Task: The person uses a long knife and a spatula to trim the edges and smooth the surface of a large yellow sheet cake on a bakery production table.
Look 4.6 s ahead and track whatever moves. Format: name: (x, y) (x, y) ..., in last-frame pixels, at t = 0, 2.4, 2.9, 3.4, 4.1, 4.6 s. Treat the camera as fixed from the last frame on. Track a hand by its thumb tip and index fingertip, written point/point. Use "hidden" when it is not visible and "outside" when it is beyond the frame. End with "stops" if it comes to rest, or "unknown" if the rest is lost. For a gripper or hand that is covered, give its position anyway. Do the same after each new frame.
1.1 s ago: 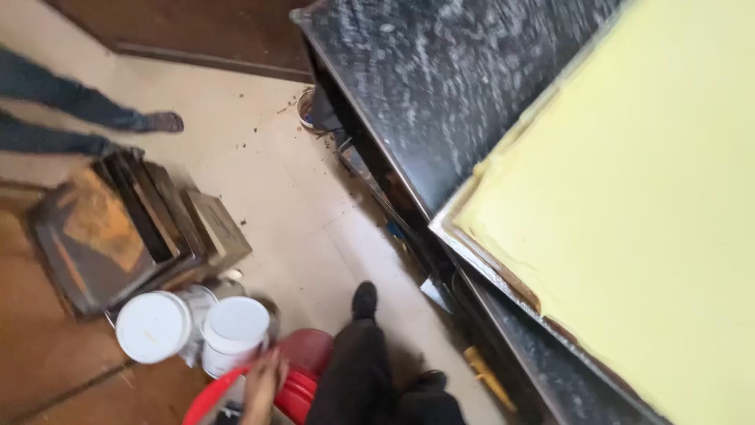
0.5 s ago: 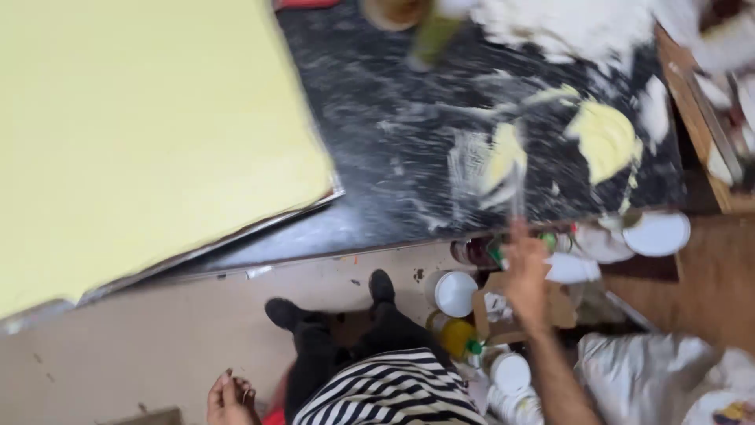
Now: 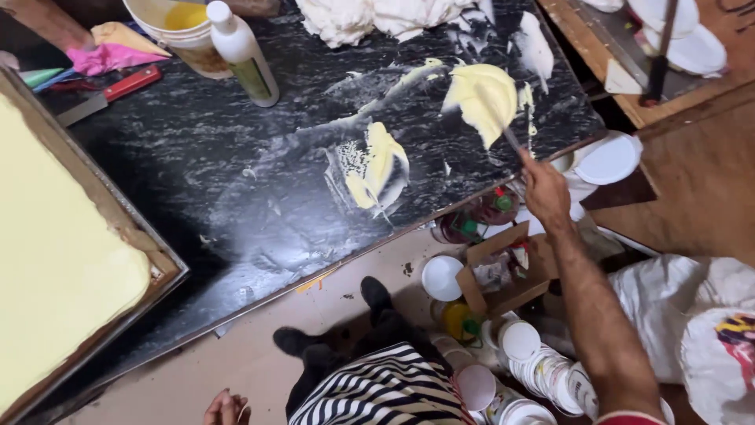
large yellow frosted sheet cake on a foil board: (53, 248) (53, 248) (53, 248) (53, 248) outside outside
long icing spatula with a blue handle: (510, 137) (422, 167) (413, 172) (379, 215) (360, 206) hidden
right hand: (525, 170)/(522, 148) (449, 201)/(434, 177) (433, 210)/(421, 184) (413, 233)/(401, 218) (373, 231)/(376, 207) (460, 183)/(460, 194)

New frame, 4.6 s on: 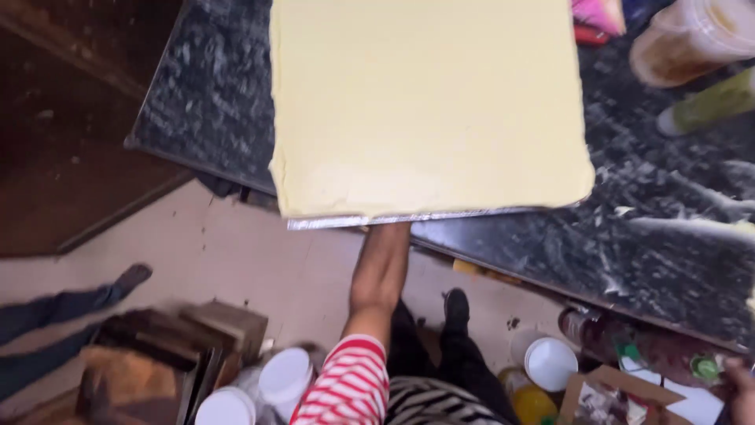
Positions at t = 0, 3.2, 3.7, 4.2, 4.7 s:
large yellow frosted sheet cake on a foil board: (427, 89) (370, 165) (343, 162) (349, 125) (386, 122)
long icing spatula with a blue handle: hidden hidden (358, 197) (586, 280) outside
left hand: (320, 204)/(312, 190) (362, 262)/(383, 275) (342, 262)/(364, 263) (325, 237)/(347, 233) (301, 239)/(319, 218)

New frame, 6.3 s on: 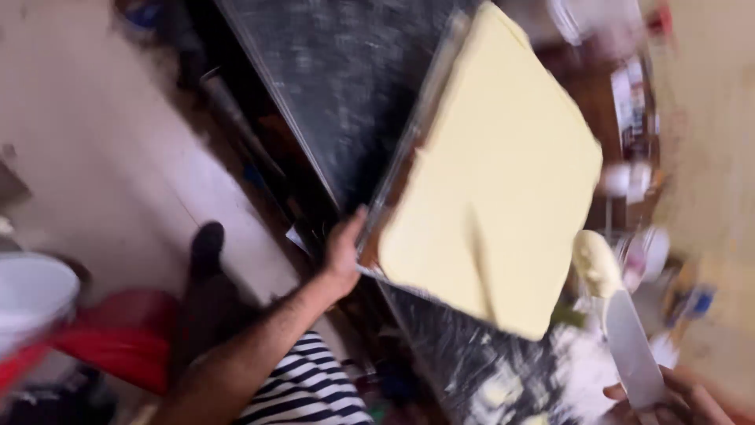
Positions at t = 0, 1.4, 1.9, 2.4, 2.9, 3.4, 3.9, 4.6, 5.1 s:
large yellow frosted sheet cake on a foil board: (490, 183) (466, 212) (483, 168) (529, 167) (579, 200) (578, 209) (578, 209) (578, 209) (569, 189)
long icing spatula with a blue handle: (631, 348) (491, 118) (467, 205) (524, 357) outside outside outside outside outside
left hand: (355, 212)/(377, 214) (352, 256)/(359, 280) (375, 222)/(386, 243) (425, 184)/(429, 166) (432, 188)/(438, 184) (484, 401)/(483, 349) (434, 363)/(470, 329) (353, 184)/(379, 186) (378, 178)/(397, 180)
right hand: (667, 395)/(632, 378) (528, 154)/(522, 148) (512, 211)/(486, 199) unknown

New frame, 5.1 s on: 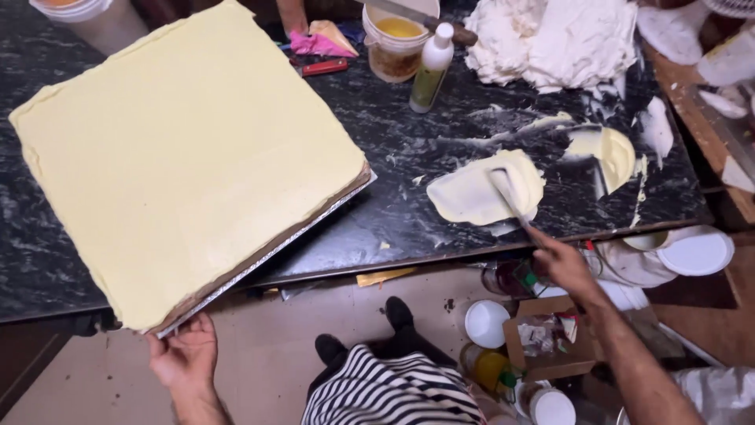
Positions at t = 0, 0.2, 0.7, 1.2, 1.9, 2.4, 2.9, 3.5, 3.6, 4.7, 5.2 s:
large yellow frosted sheet cake on a foil board: (191, 163) (187, 164) (180, 148) (184, 159) (188, 194) (139, 183) (188, 170) (215, 167) (217, 167) (231, 180) (240, 173)
long icing spatula with a blue handle: (523, 220) (565, 217) (442, 240) (441, 226) (535, 224) (484, 168) (368, 196) (197, 237) (168, 214) hidden hidden
left hand: (145, 326)/(163, 301) (155, 323)/(163, 302) (152, 328)/(165, 303) (164, 334)/(180, 314) (114, 333)/(125, 315) (129, 341)/(142, 317) (172, 312)/(189, 309) (176, 297)/(196, 295) (179, 296)/(199, 295) (158, 291)/(187, 284) (132, 279)/(164, 269)
right hand: (542, 256)/(535, 227) (567, 242)/(572, 222) (465, 261)/(453, 247) (446, 254)/(447, 234) (559, 253)/(546, 231) (528, 218)/(513, 200) unknown

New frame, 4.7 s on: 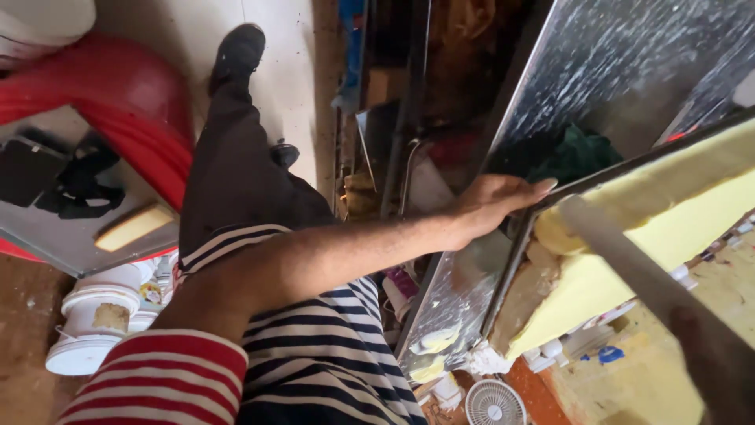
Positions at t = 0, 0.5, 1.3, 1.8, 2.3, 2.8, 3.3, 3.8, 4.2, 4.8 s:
large yellow frosted sheet cake on a foil board: (643, 230) (678, 284) outside (716, 176) (710, 157) (680, 150) (709, 177) (702, 203) (733, 231) (656, 152)
long icing spatula with a blue handle: hidden hidden (500, 417) outside (511, 423) (501, 384) outside (518, 404) (510, 359) outside
left hand: (546, 188)/(536, 211) (598, 180)/(584, 204) (583, 286)/(564, 262) (523, 230)/(523, 226) (489, 213)/(506, 208) (478, 192)/(494, 193) (522, 197)/(541, 213) (488, 182)/(508, 177) (507, 201)/(525, 214) (531, 146)/(542, 152)

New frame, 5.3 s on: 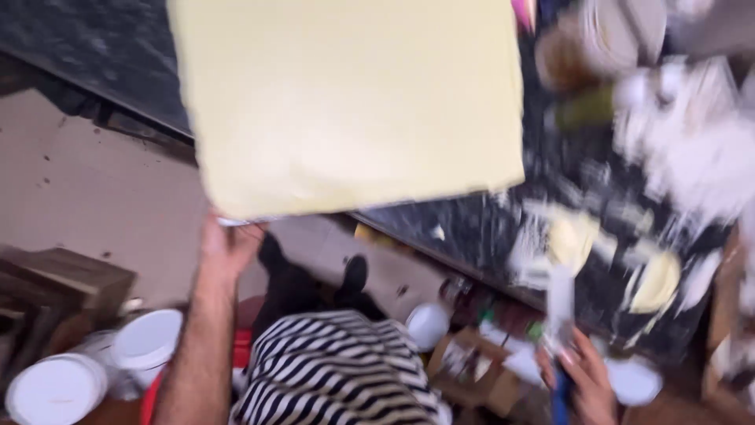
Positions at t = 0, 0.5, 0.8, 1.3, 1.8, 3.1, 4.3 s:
large yellow frosted sheet cake on a foil board: (354, 89) (295, 132) (290, 134) (301, 115) (295, 112) (309, 65) (301, 89)
long icing spatula with a blue handle: (560, 307) (482, 63) (275, 18) (298, 73) (255, 0) (584, 214) (563, 314)
left hand: (217, 190)/(237, 181) (252, 242)/(260, 242) (260, 244)/(271, 246) (273, 245)/(288, 245) (273, 246)/(285, 246) (226, 208)/(234, 200) (205, 210)/(213, 202)
right hand: (566, 354)/(565, 325) (532, 47)/(515, 28) (309, 20)/(280, 6) (321, 60)/(299, 58) outside (568, 271)/(580, 236) (553, 338)/(560, 321)

